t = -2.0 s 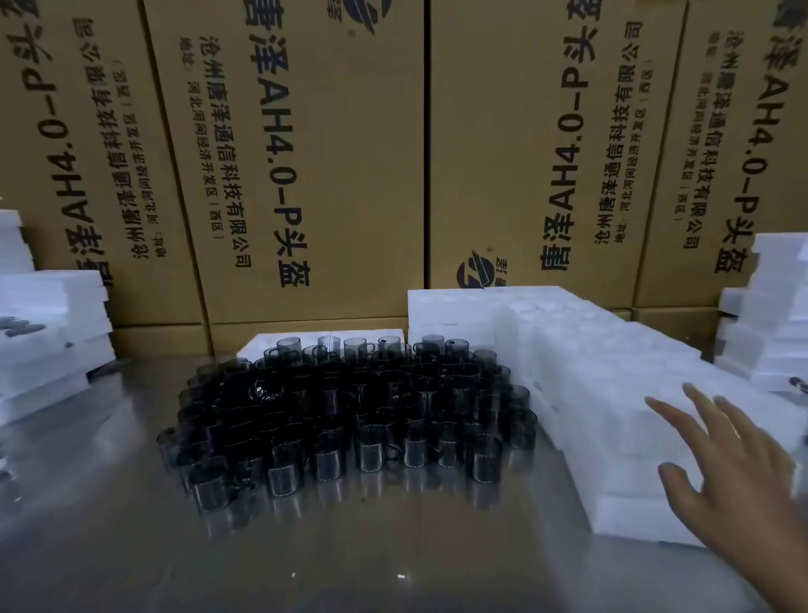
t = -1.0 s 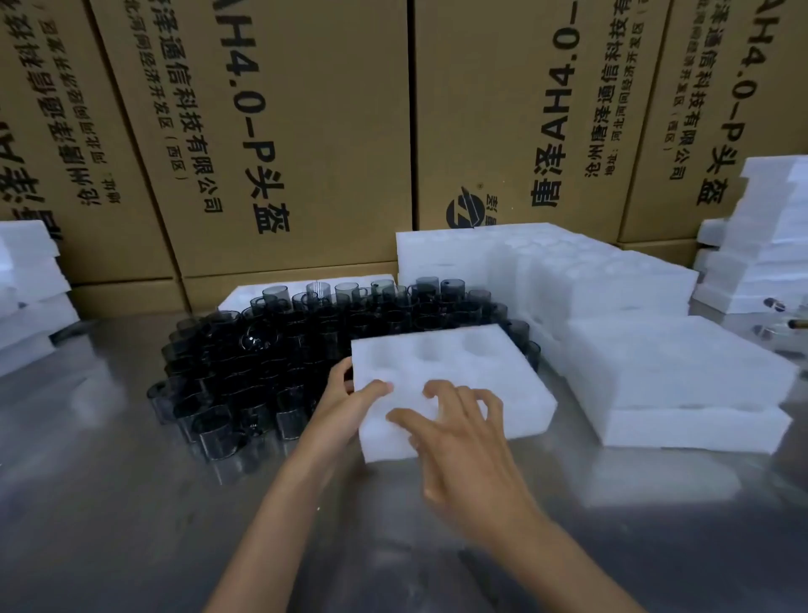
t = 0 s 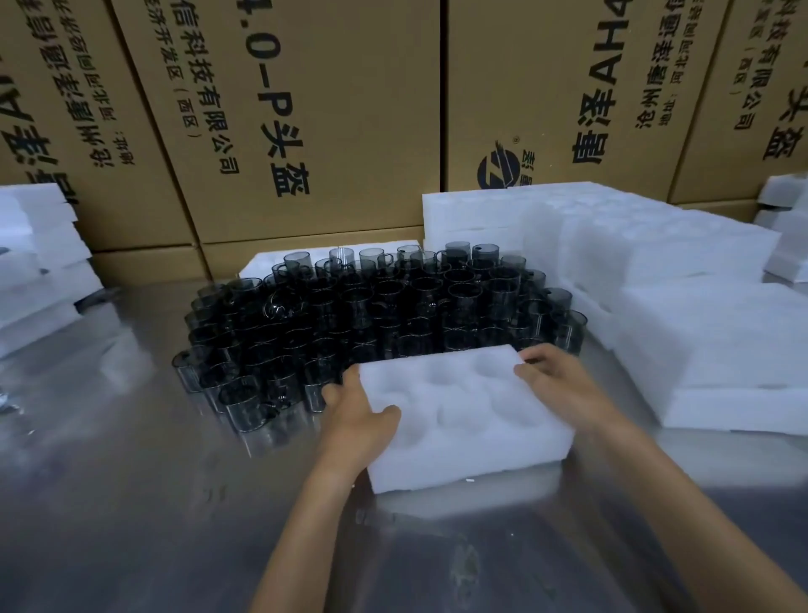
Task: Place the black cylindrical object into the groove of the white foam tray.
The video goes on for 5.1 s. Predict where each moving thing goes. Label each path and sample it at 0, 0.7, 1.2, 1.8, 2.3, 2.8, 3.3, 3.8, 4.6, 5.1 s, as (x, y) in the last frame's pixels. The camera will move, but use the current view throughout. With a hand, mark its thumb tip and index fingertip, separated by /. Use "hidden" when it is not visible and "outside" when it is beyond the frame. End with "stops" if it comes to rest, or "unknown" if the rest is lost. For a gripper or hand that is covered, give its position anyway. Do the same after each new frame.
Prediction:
white foam tray: (465, 415) (472, 414) (480, 425) stops
smoky black glass cup: hidden (562, 330) (442, 327) (435, 344) (428, 343) (404, 366) (408, 382) (408, 384) (409, 383) (418, 381)
smoky black glass cup: hidden hidden hidden (465, 302) (465, 302) (465, 302) (465, 302) (465, 302) (462, 303) (469, 341)
left hand: (389, 403)/(369, 363) (387, 400)/(385, 359) (432, 353)/(415, 292) (416, 363)/(410, 325) (427, 379)/(400, 321) (418, 388)/(402, 336) (399, 374)/(402, 350) (400, 382)/(401, 357) (402, 375)/(408, 357) (468, 363)/(463, 294)
right hand: (514, 366)/(514, 364) (552, 343)/(574, 342) (435, 357)/(458, 298) (437, 372)/(444, 315) (423, 378)/(412, 311) (437, 368)/(419, 357) (426, 382)/(416, 361) (422, 392)/(414, 371) (467, 318)/(469, 310) (491, 364)/(484, 343)

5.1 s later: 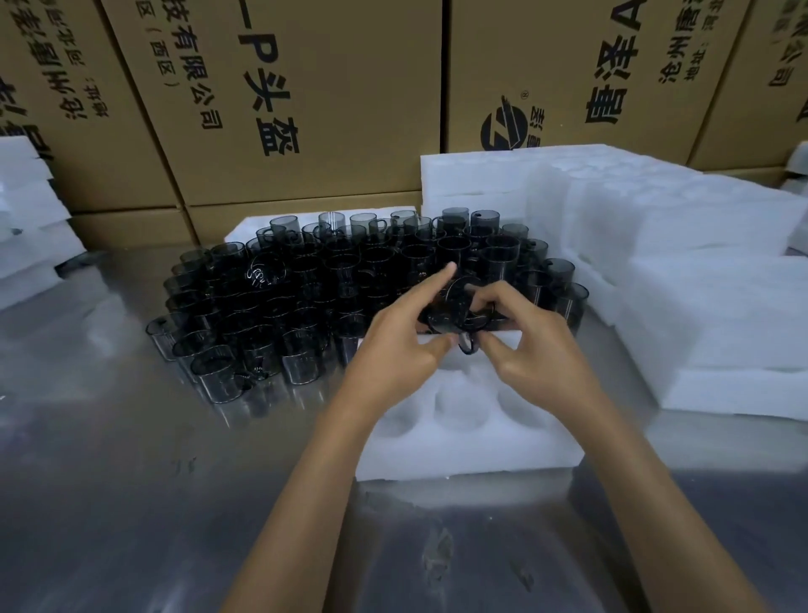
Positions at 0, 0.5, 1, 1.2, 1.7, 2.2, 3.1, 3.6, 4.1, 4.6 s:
smoky black glass cup: (454, 311) (452, 336) (452, 344) (449, 347) stops
smoky black glass cup: (500, 263) (500, 263) (500, 263) (500, 263) (500, 263) (501, 267) (498, 307) (511, 332) (510, 343) (506, 347)
left hand: (455, 334)/(451, 258) (462, 366)/(446, 305) (443, 335)/(439, 298) (442, 340)/(443, 318) (443, 347)/(442, 328) (427, 336)/(435, 333) (479, 328)/(474, 262) (515, 346)/(492, 299) (497, 338)/(488, 318) (470, 341)/(485, 324)
right hand: (479, 336)/(472, 313) (474, 328)/(468, 307) (470, 338)/(459, 314) (465, 342)/(457, 318) (462, 349)/(454, 329) (505, 280)/(509, 246) (501, 339)/(502, 276) (527, 317)/(510, 297) (519, 335)/(503, 317) (524, 300)/(499, 308)

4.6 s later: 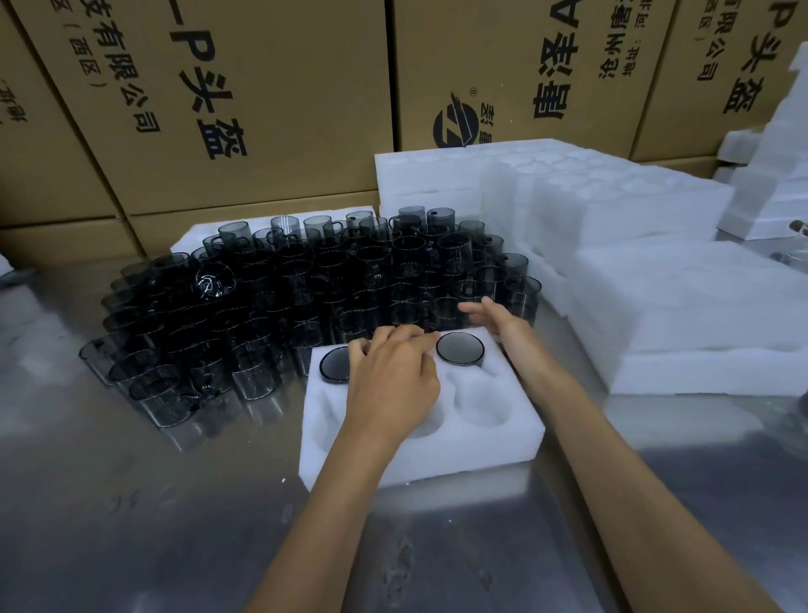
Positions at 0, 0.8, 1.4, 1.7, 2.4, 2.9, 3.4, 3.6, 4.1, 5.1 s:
smoky black glass cup: hidden (502, 315) (484, 330) (478, 328) (481, 379) (479, 392) stops
smoky black glass cup: hidden hidden hidden hidden hidden hidden hidden (405, 315) (412, 309) (416, 338)
left hand: (424, 342)/(440, 324) (428, 366)/(441, 328) (468, 349)/(461, 294) (460, 337)/(461, 297) (459, 356)/(465, 348) (458, 380)/(460, 358) (379, 319)/(401, 309) (335, 323)/(365, 303) (345, 324)/(366, 304) (445, 389)/(400, 290)
right hand: (477, 298)/(454, 307) (515, 321)/(514, 311) (511, 326)/(495, 301) (510, 320)/(498, 304) (462, 407)/(501, 365) (493, 367)/(496, 346) (469, 307)/(460, 296) (405, 305)/(405, 313) (441, 298)/(421, 297) (439, 328)/(422, 306)

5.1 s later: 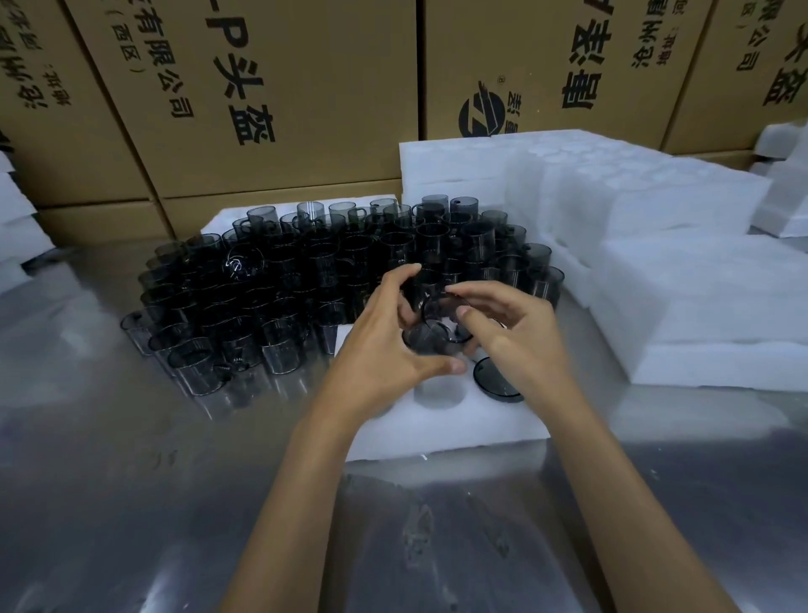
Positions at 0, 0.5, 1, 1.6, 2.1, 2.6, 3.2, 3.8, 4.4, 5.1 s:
smoky black glass cup: (442, 319) (435, 374) (434, 377) (435, 383) (436, 374) (434, 375) stops
smoky black glass cup: hidden (383, 296) (383, 296) (383, 296) (383, 296) (383, 296) (378, 298) (382, 294) (398, 286) (376, 361)
left hand: (469, 369)/(428, 272) (431, 345)/(437, 335) (427, 354)/(436, 341) (426, 372)/(413, 319) (420, 354)/(412, 304) (426, 358)/(404, 306) (318, 310)/(342, 295) (355, 307)/(351, 259) (415, 315)/(390, 260) (360, 316)/(367, 326)
right hand: (464, 310)/(449, 287) (440, 342)/(430, 338) (442, 345)/(439, 351) (440, 359)/(433, 361) (437, 350)/(431, 353) (446, 359)/(422, 349) (389, 300)/(385, 310) (412, 273)/(384, 278) (433, 281)/(426, 263) (392, 330)/(390, 336)

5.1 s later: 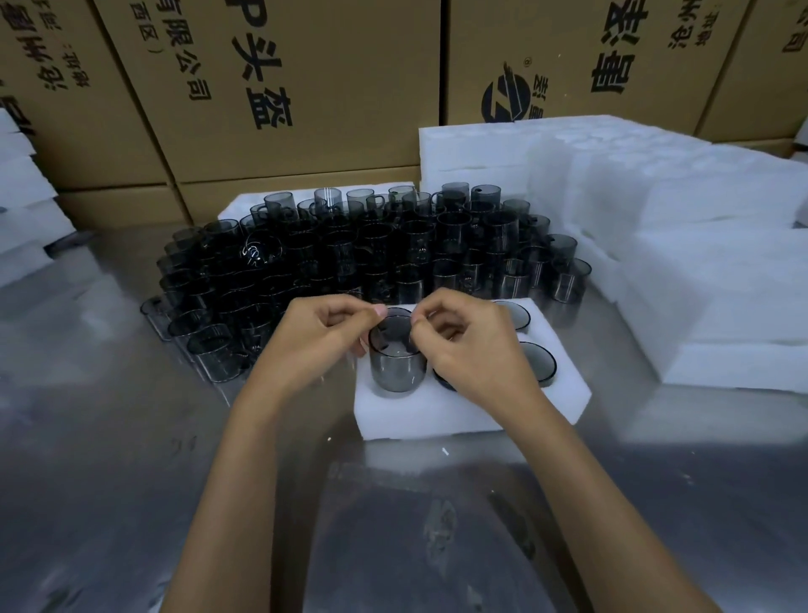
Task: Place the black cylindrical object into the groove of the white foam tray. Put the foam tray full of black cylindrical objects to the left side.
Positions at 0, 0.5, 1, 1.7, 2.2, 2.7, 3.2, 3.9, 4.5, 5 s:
white foam tray: (467, 369) (467, 369) (467, 369) (468, 333) (402, 230) (130, 170) (93, 238) (117, 244) stops
smoky black glass cup: (396, 325) (396, 325) (396, 325) (395, 291) (322, 201) (100, 149) (71, 221) (117, 214) stops
smoky black glass cup: hidden hidden hidden (453, 285) (384, 184) (130, 126) (105, 213) (155, 211) stops
smoky black glass cup: (509, 316) (509, 316) (509, 316) (513, 278) (446, 176) (173, 123) (138, 209) hidden hidden hidden
smoky black glass cup: (533, 363) (533, 363) (533, 363) (536, 336) (467, 213) (154, 142) (121, 215) (128, 220) (137, 226) (137, 226)
smoky black glass cup: (451, 374) hidden hidden (471, 343) (395, 229) (128, 168) (95, 224) (124, 247) stops
smoky black glass cup: (398, 354) (392, 370) (391, 374) (402, 353) (321, 246) (69, 170) (44, 229) (80, 247) (73, 248) (73, 248)
white foam tray: (725, 288) (725, 288) (725, 288) (725, 288) (725, 288) (725, 288) (725, 288) (725, 288) (725, 288) (805, 279)
left hand: (381, 307)/(389, 317) (388, 336)/(388, 331) (387, 350)/(377, 316) (391, 329)/(369, 332) (319, 255)/(337, 253) (152, 164)/(139, 180) (97, 216)/(100, 244) (164, 224)/(132, 232) (401, 281)/(371, 237) (477, 329)/(469, 285)
right hand: (415, 322)/(413, 328) (406, 346)/(414, 350) (407, 351)/(406, 351) (530, 282)/(523, 303) (544, 232)/(497, 241) (468, 285)/(446, 292) (450, 282)/(432, 290) (436, 287)/(418, 301) (474, 261)/(470, 260) (619, 278)/(655, 242)

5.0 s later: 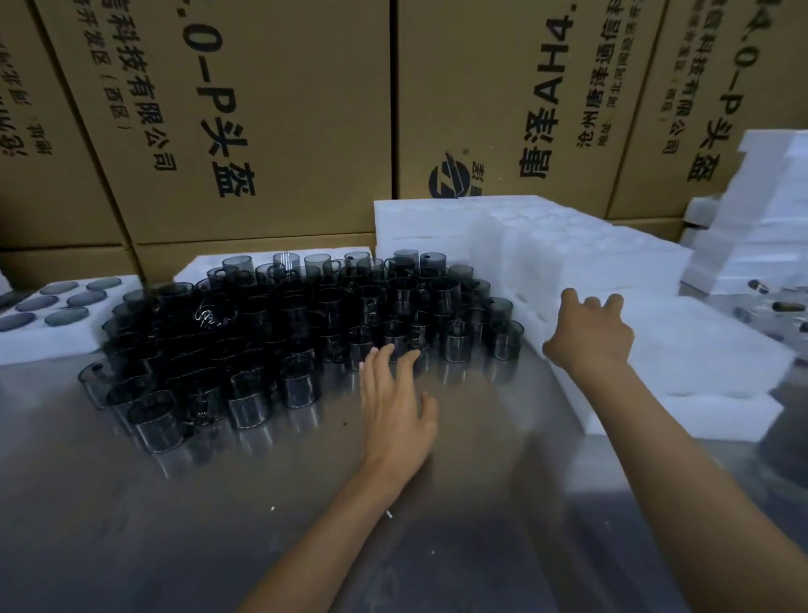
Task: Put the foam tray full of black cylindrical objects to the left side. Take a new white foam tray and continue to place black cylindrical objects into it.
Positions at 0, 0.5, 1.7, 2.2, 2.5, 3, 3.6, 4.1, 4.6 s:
white foam tray: (675, 344) (555, 366) (388, 419) stops
smoky black glass cup: (299, 378) (299, 378) (291, 384) (365, 342) (369, 336) (347, 355) (345, 375) (343, 384) (343, 387)
left hand: (422, 389)/(414, 348) (405, 355)/(415, 341) (294, 384)/(296, 367) (343, 356)/(348, 346) (345, 347)/(342, 317) (345, 373)/(339, 324) (334, 389)/(341, 343) (332, 380)/(335, 357) (337, 386)/(336, 352)
right hand: (545, 339)/(571, 309) (453, 360)/(450, 331) (359, 394)/(343, 384) (387, 323)/(368, 334) (389, 333)/(390, 325) (347, 372)/(369, 380) (361, 381)/(367, 356) (359, 385)/(355, 357) (357, 394)/(355, 370)

